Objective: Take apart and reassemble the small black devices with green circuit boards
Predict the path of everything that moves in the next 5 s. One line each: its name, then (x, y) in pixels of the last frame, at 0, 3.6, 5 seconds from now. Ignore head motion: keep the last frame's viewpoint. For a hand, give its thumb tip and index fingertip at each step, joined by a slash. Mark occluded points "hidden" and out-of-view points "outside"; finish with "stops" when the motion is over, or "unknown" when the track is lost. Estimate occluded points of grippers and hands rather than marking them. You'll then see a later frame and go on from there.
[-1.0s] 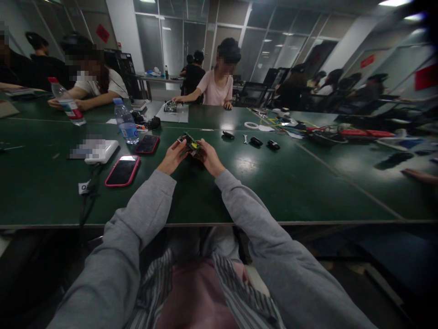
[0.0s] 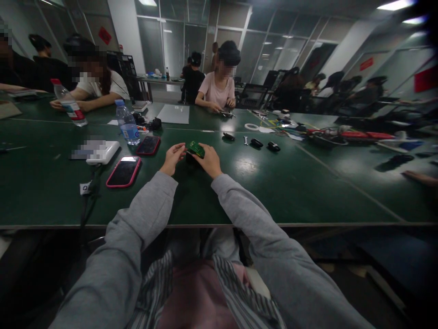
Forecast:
green circuit board: (196, 148) (315, 156) (192, 158)
small black plastic device case: (194, 159) (313, 159) (197, 165)
left hand: (185, 147)/(185, 145) (190, 157)/(192, 154) (189, 147)/(189, 142)
right hand: (194, 154)/(198, 144) (298, 154)/(314, 151) (196, 152)/(192, 155)

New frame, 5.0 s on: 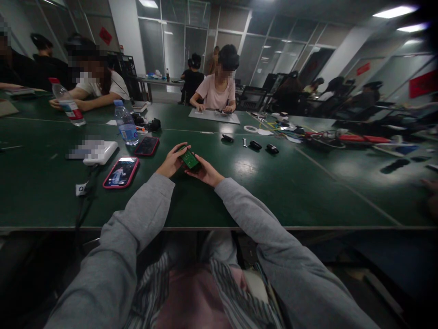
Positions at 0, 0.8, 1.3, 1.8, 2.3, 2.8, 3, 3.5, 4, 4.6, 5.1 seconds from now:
green circuit board: (190, 160) (185, 164) (184, 159) (183, 157) (177, 155) (177, 155) (178, 155) (180, 151) (194, 144) (192, 150) (199, 157)
small black plastic device case: (194, 166) (191, 159) (194, 155) (198, 154) (197, 160) (196, 163) (195, 164) (192, 163) (192, 163) (192, 163) (195, 165)
left hand: (187, 149)/(187, 143) (188, 147)/(194, 153) (179, 143)/(189, 150) (174, 143)/(186, 147) (167, 141)/(181, 142) (169, 140)/(183, 142) (171, 140)/(186, 142) (170, 139)/(181, 141) (169, 130)/(184, 130) (165, 143)/(168, 142) (167, 143)/(169, 141)
right hand: (194, 153)/(190, 156) (187, 162)/(193, 154) (196, 154)/(199, 150) (202, 153)/(205, 150) (201, 153)/(200, 160) unknown

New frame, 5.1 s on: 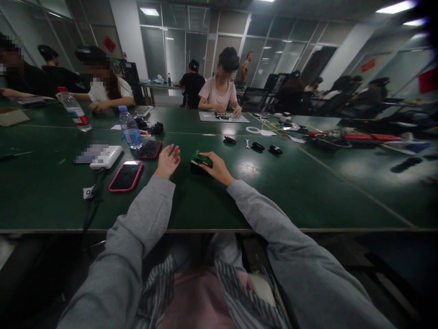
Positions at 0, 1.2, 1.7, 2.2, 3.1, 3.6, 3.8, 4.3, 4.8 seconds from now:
green circuit board: (203, 159) hidden hidden (290, 148) (184, 157) (189, 162) (189, 161) hidden hidden
small black plastic device case: (198, 167) hidden hidden (288, 152) (182, 163) (192, 169) (194, 162) (192, 162) (190, 162)
left hand: (171, 146)/(173, 144) (178, 151)/(178, 150) (178, 152)/(178, 151) (180, 152)/(180, 150) (184, 149)/(182, 147) (188, 150)/(190, 146) (189, 149)/(195, 150) (189, 149)/(197, 154) (182, 145)/(196, 153)

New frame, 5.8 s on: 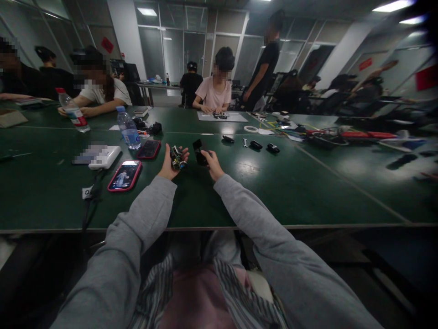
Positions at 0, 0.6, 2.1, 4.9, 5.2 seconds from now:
green circuit board: (178, 157) (172, 155) (200, 144) (303, 148) (214, 148)
small black plastic device case: hidden (190, 164) (194, 165) (300, 151) (211, 151)
left hand: (168, 144)/(181, 146) (162, 141)/(177, 141) (169, 135)/(183, 135) (172, 147)/(174, 146) (183, 150)/(183, 149)

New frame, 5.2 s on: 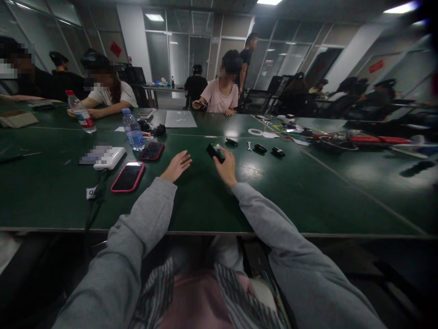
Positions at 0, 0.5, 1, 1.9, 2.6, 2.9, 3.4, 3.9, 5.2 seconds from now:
green circuit board: (217, 151) (194, 164) (193, 163) hidden (183, 163) (184, 163) (182, 163) (176, 159) (186, 156)
small black plastic device case: (214, 154) (192, 168) (192, 167) (199, 161) (192, 160) (199, 156) (199, 160) (196, 164) (195, 169)
left hand: (186, 152)/(186, 152) (192, 156)/(191, 154) (190, 156)/(190, 152) (194, 155)/(200, 158) (177, 151)/(195, 155) (172, 151)/(192, 154) (170, 151)/(188, 152) (163, 149)/(178, 147) (170, 144)/(188, 146)
right hand: (215, 157)/(219, 146) (193, 172)/(194, 155) (199, 161)/(200, 161) (194, 165)/(203, 158) (188, 169)/(196, 155) (194, 159)/(203, 152) (197, 159)/(200, 158) (199, 163)/(199, 162) (184, 167)/(189, 148)

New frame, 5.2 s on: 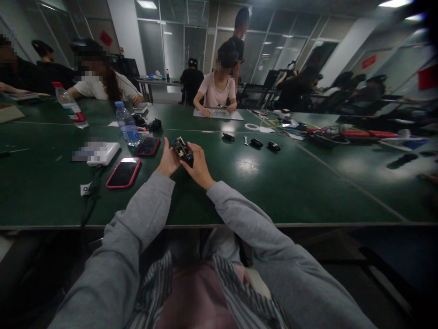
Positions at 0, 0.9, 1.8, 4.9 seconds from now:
green circuit board: (183, 151) (200, 143) (191, 153) (305, 154)
small black plastic device case: (191, 164) (191, 164) (189, 161) (304, 159)
left hand: (167, 138)/(185, 140) (177, 135)/(187, 133) (169, 143)/(171, 141) (174, 147)/(176, 146)
right hand: (181, 161)/(186, 142) (195, 149)/(200, 141) (188, 156)/(192, 151) (292, 156)/(310, 151)

